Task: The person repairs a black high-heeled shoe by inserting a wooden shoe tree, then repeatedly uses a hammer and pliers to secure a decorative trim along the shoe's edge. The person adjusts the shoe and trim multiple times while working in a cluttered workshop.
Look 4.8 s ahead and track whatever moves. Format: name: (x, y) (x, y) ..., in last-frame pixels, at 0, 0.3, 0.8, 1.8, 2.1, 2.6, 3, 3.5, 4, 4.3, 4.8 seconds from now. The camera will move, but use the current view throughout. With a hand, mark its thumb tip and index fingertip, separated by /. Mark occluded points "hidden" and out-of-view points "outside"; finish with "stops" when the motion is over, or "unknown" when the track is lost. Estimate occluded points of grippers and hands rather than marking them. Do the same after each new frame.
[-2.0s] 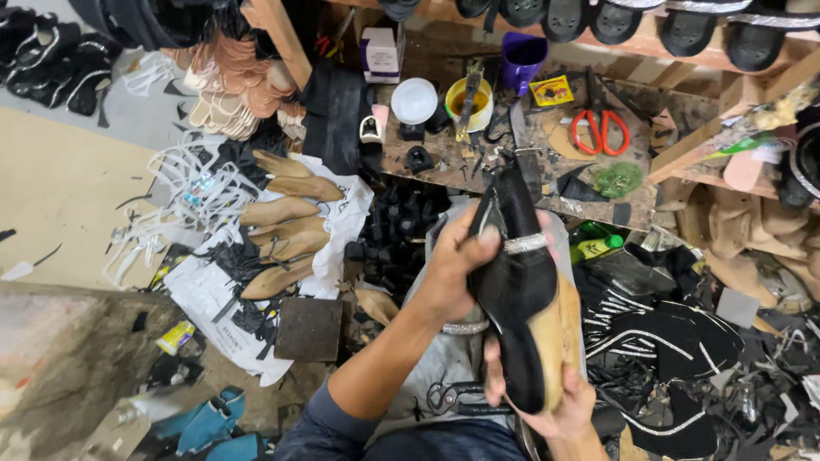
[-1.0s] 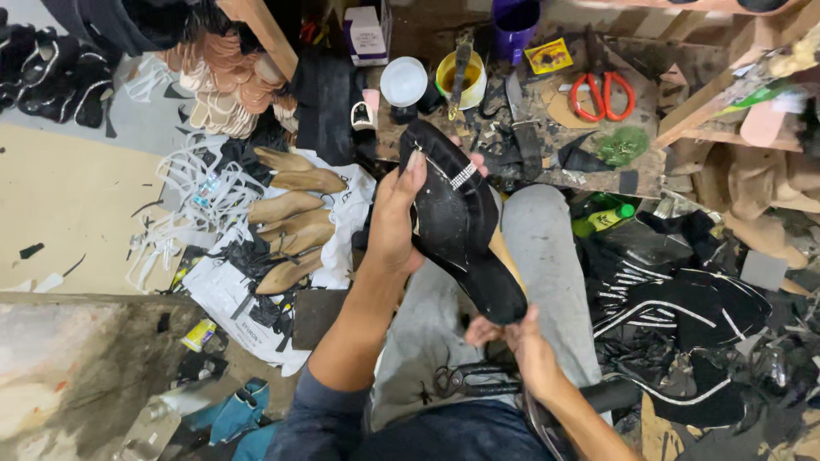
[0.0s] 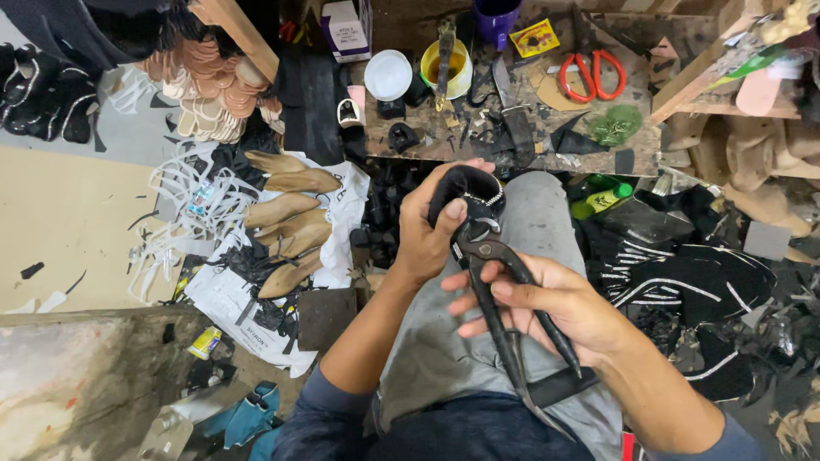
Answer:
black pointed shoe with rhinestone trim on a wooden last: (468, 205) (469, 195) (422, 167) (425, 202) (465, 193) (450, 215) (480, 288) (496, 227) (493, 235) (497, 242) (510, 272)
black metal pincer pliers: (510, 301) (496, 274) (572, 193) (484, 389) stops
left hand: (464, 201)/(477, 168) (470, 184)/(483, 162) (387, 132)/(402, 142) (331, 158)/(374, 131) (367, 167)/(432, 141) (397, 180)/(479, 179) (462, 217)/(510, 215) (461, 246)/(459, 216) (404, 207)/(425, 210) (408, 209)/(429, 219) (462, 249)/(467, 247)
right hand: (501, 282)/(487, 280) (485, 255)/(471, 262) (572, 164)/(558, 168) (505, 283)/(471, 303) (507, 275)/(494, 238) (565, 231)/(569, 193) (501, 288)/(476, 254) (501, 213)/(508, 202) (500, 222)/(505, 210) (508, 230)/(509, 216) (528, 267)/(525, 246)

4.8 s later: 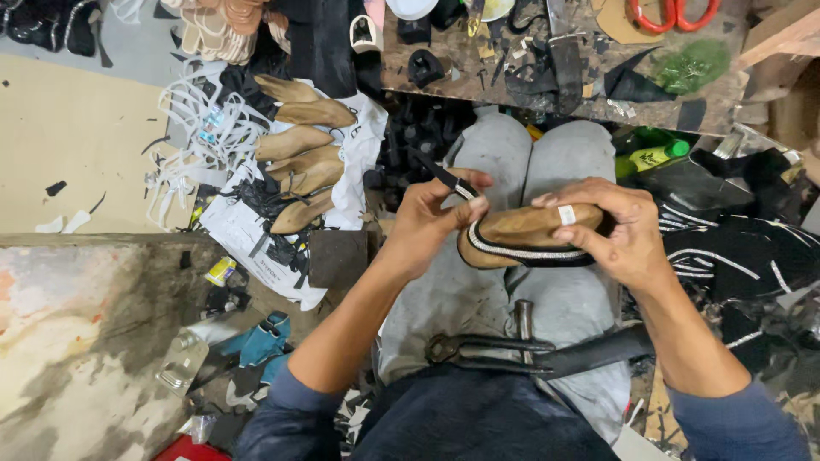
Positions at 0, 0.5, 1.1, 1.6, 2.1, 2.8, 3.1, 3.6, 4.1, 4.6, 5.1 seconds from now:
black pointed shoe with rhinestone trim on a wooden last: (532, 236) (548, 258) (555, 239) (564, 209) (549, 216) (567, 216) (571, 216) (565, 199) (564, 164) (563, 157) (563, 152)
cobbler's hammer with black handle: (587, 353) (587, 353) (587, 353) (587, 353) (587, 353) (587, 353) (587, 353) (587, 353) (579, 368) (647, 247) (644, 241)
left hand: (480, 204)/(486, 202) (503, 277)/(513, 246) (520, 298)/(523, 228) (531, 256)/(520, 242) (515, 237)/(512, 229) (534, 221)/(533, 220) (546, 226)/(538, 221) (557, 216)/(561, 186) (551, 194)/(579, 123) (551, 180)/(576, 145) (552, 178)/(571, 141)
right hand: (553, 232)/(554, 208) (559, 272)/(556, 247) (529, 256)/(532, 233) (527, 240)/(524, 233) (541, 252)/(584, 210) (579, 256)/(596, 209) (587, 255)/(599, 210) (595, 258)/(579, 222) (595, 391)/(573, 342) (599, 245)/(605, 248) (597, 233)/(605, 226)

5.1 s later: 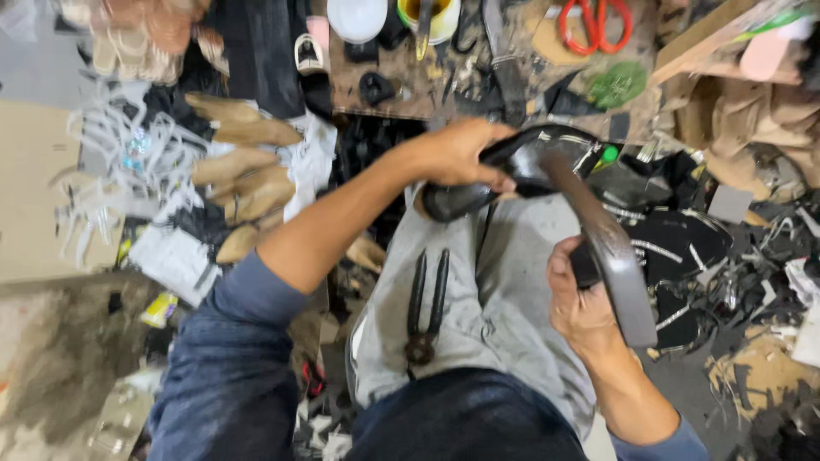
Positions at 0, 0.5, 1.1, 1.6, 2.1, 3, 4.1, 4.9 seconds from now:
black pointed shoe with rhinestone trim on a wooden last: (512, 166) (515, 160) (522, 160) (529, 160) (530, 163) (509, 188) (478, 196) (424, 129)
cobbler's hammer with black handle: (602, 254) (562, 222) (576, 250) (585, 200) (575, 265) (575, 347) stops
left hand: (506, 192)/(519, 156) (498, 207)/(515, 130) (483, 209)/(508, 131) (489, 203)/(503, 131) (492, 212)/(502, 138) (403, 143)/(482, 109) (391, 140)/(497, 121) (404, 118)/(407, 97)
right hand: (553, 243)/(558, 235) (536, 230)/(547, 200) (536, 237)/(544, 230) (553, 218)/(563, 233) (567, 280)/(563, 282) (525, 286)/(531, 245) (487, 295)/(518, 242) (449, 328)/(428, 309)

